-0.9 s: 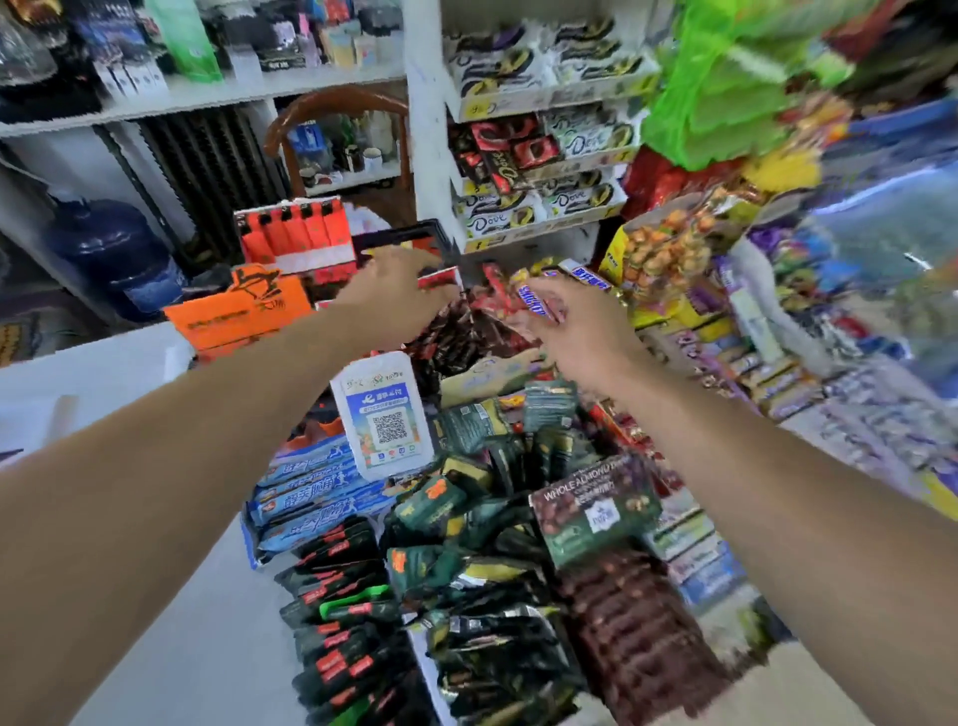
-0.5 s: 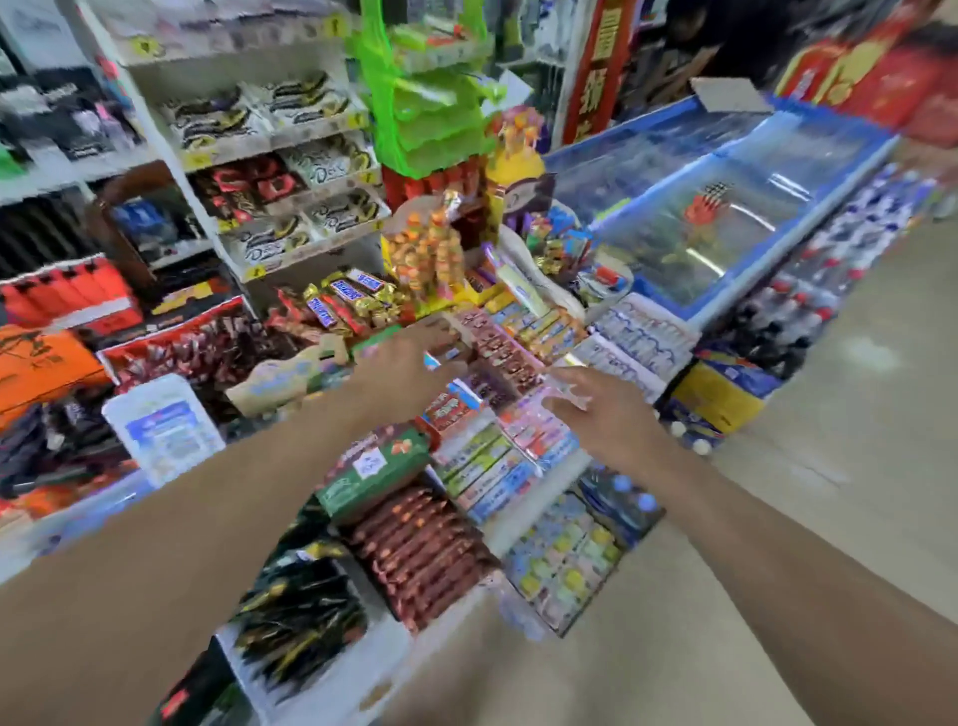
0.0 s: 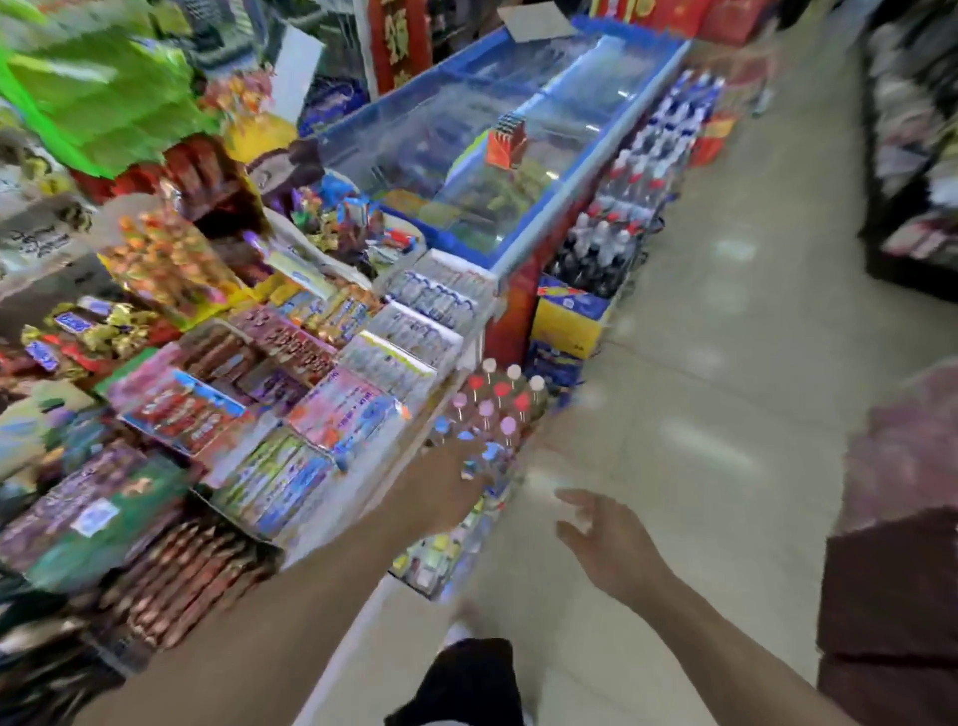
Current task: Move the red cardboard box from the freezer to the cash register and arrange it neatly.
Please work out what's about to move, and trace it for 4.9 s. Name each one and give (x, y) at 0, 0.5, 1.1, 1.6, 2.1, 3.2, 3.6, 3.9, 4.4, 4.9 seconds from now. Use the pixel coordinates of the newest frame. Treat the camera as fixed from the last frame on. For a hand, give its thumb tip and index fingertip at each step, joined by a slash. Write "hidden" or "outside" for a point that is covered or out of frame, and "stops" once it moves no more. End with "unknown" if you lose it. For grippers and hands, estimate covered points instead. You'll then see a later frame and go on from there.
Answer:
red cardboard box of lighters: (507, 142) (507, 142) (507, 142) (507, 142) (507, 142) (481, 171) (494, 188) (512, 199) (530, 209) (530, 301)
left hand: (486, 477)/(490, 456) (565, 386)/(555, 389) (567, 250)/(546, 244) (545, 224)/(519, 213) (547, 210)/(519, 215) (492, 177)/(448, 158) (505, 198)/(475, 189) (513, 209)/(495, 201) (549, 219)/(519, 212) (570, 313)/(524, 317)
right hand: (558, 528)/(555, 499) (623, 466)/(626, 449) (611, 249)/(601, 246) (541, 180)/(531, 177) (528, 139)/(525, 133) (506, 168)/(496, 153) (515, 181)/(494, 165) (535, 193)/(510, 176) (556, 201)/(530, 186) (561, 293)/(514, 275)

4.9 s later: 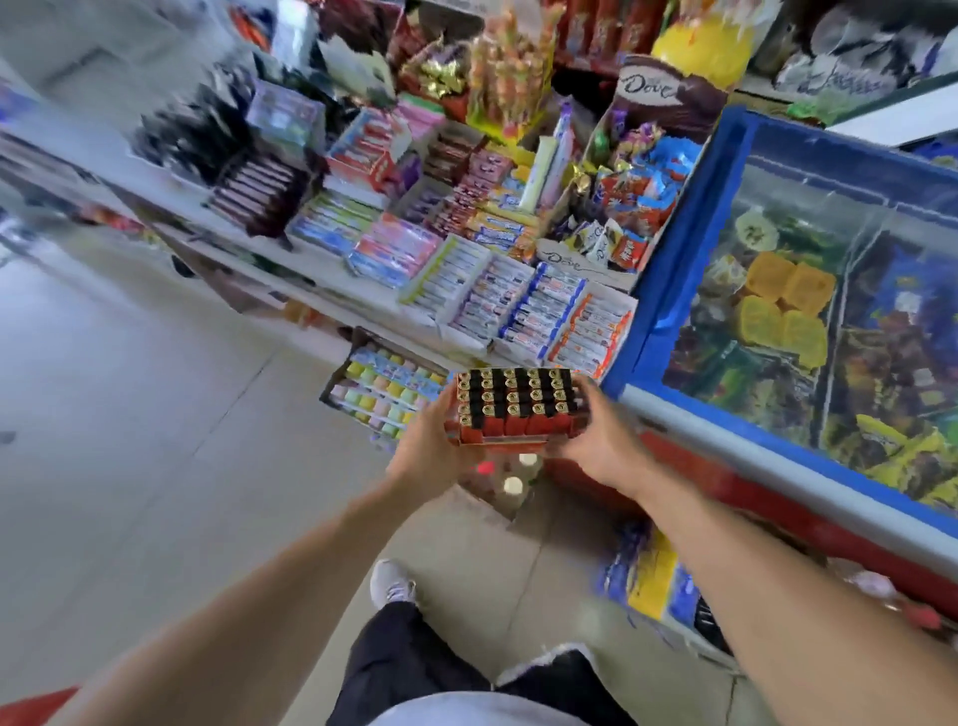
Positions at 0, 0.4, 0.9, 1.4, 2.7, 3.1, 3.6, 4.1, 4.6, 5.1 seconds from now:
red cardboard box of lighters: (516, 407) (243, 323) (120, 179) (177, 30) outside outside outside outside outside outside
left hand: (494, 460)/(479, 394) (234, 373)/(215, 329) (131, 229)/(105, 193) (173, 81)/(160, 41) outside outside outside outside outside outside
right hand: (532, 450)/(551, 378) (276, 362)/(277, 298) (152, 219)/(155, 161) (180, 65)/(212, 19) outside outside outside outside outside outside

